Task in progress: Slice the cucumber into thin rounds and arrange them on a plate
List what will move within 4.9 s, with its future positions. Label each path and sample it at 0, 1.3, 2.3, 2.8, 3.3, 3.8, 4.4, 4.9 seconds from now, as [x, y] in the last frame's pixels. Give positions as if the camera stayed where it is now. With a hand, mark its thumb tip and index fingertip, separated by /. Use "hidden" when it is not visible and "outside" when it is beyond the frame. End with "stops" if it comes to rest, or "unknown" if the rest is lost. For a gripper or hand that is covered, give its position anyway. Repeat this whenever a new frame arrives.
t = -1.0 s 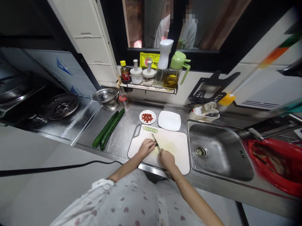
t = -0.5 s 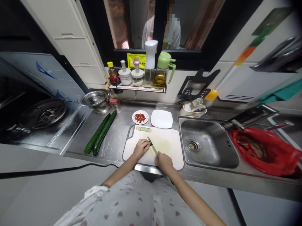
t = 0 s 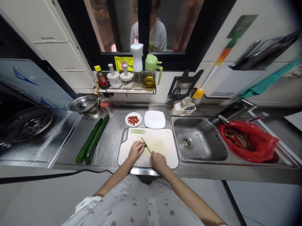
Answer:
kitchen knife with black handle: [150, 151] [161, 146] [161, 150] [164, 152] [163, 153] [162, 153] [161, 148] [162, 147]
short cucumber end piece: [143, 146] [140, 149] [140, 149] [140, 149] [140, 149] [140, 149] [136, 143] [122, 132]
thin cucumber slice: hidden [147, 139] [147, 134] [147, 133] stops
left hand: [144, 146]/[146, 145] [143, 136]/[144, 133] unknown
right hand: [154, 156]/[153, 156] [163, 147]/[160, 139] [165, 152]/[162, 145] [167, 156]/[165, 147] [167, 156]/[164, 148] [167, 157]/[165, 149] [164, 152]/[164, 151] [164, 151]/[164, 151]

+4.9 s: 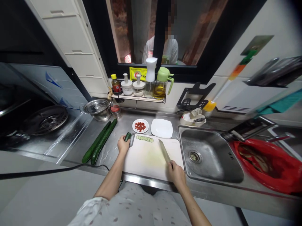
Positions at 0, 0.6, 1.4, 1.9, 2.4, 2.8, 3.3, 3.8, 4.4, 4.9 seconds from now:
kitchen knife with black handle: [168, 158] [167, 158] [169, 159] [171, 161] [171, 162] [168, 162] [159, 164] [158, 165] stops
thin cucumber slice: [152, 140] [152, 140] [152, 140] [152, 140] [152, 141] [146, 149] [145, 152] stops
left hand: [129, 139]/[126, 136] [128, 138]/[125, 135] [142, 138]/[142, 134] [151, 140]/[153, 139] [151, 141]/[152, 140] [145, 148]/[145, 147] [142, 149]/[143, 148] stops
right hand: [169, 163]/[169, 163] [170, 163]/[170, 163] [171, 165]/[171, 165] [174, 167]/[173, 166] [174, 167]/[173, 167] [171, 166]/[170, 167] [164, 168]/[165, 169] [163, 169]/[163, 169] [166, 172]/[162, 170] [165, 171]/[161, 168]

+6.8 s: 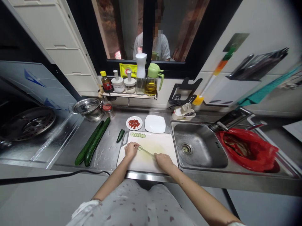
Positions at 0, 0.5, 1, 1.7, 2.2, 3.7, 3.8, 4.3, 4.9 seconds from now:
kitchen knife with black handle: [152, 155] [158, 159] [158, 159] [159, 158] [160, 158] [163, 159] [163, 159] [161, 158] [158, 161]
thin cucumber slice: [140, 148] [140, 147] [133, 140] stops
thin cucumber slice: [144, 136] [144, 136] [144, 136] [144, 136] [144, 136] [144, 136] [144, 136] [143, 148] [142, 148]
left hand: [137, 146]/[139, 146] [139, 148]/[139, 146] [131, 139]/[131, 139] [128, 138]/[130, 138] [131, 138]/[131, 138] [144, 136]/[144, 134] [143, 136]/[144, 135] [141, 147]/[142, 145] [139, 147]/[140, 146]
right hand: [160, 159]/[156, 157] [162, 162]/[161, 163] [162, 162]/[162, 163] [162, 161]/[163, 163] [163, 161]/[164, 163] [166, 162]/[166, 164] [166, 162]/[166, 164] [164, 161]/[164, 163] [161, 163]/[162, 164]

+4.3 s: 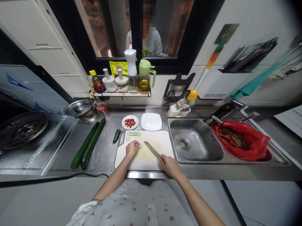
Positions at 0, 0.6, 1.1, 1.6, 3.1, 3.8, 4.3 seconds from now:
kitchen knife with black handle: [158, 156] [155, 158] [153, 157] [152, 157] [150, 155] [152, 157] [151, 155]
right hand: [161, 158]/[162, 160] [158, 160]/[159, 162] [160, 162]/[158, 162] [160, 163]/[156, 161] [158, 160]/[155, 159] [159, 163]/[157, 161] [159, 159]/[155, 157]

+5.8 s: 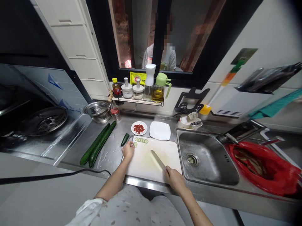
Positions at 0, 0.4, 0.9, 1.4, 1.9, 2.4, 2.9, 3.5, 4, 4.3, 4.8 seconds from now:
kitchen knife with black handle: [162, 165] [162, 165] [164, 164] [166, 167] [164, 165] [160, 168] [159, 168] [158, 167] [156, 166] [156, 165] [159, 169]
thin cucumber slice: [146, 141] [146, 141] [146, 141] [146, 142] [146, 154] stops
left hand: [133, 145]/[133, 143] [132, 145]/[134, 145] [141, 142]/[142, 140] [146, 142]/[147, 140] [145, 152]/[145, 152] [142, 153]/[143, 152] stops
right hand: [166, 170]/[167, 172] [166, 170]/[166, 172] [166, 169]/[167, 170] [168, 171]/[168, 173] [167, 170]/[167, 171] [164, 172]/[164, 173] [163, 173]/[164, 174] [165, 175]/[162, 174] [164, 173]/[160, 171] [163, 173]/[160, 171] [166, 176]/[163, 175]

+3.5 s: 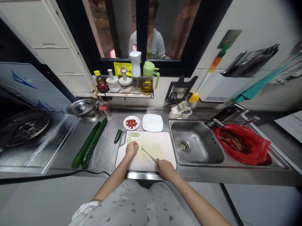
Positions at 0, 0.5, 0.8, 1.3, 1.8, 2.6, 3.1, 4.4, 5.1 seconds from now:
thin cucumber slice: [141, 148] [141, 148] [141, 148] [140, 147] [141, 148] [140, 148] [141, 148] [141, 148] [128, 142]
left hand: [137, 147]/[137, 145] [137, 147]/[138, 146] [137, 147]/[138, 145] [137, 147]/[138, 145] [137, 147]/[138, 145] [137, 147]/[138, 146] [137, 147]/[138, 146] [139, 148]/[140, 147] [127, 142]/[127, 141]

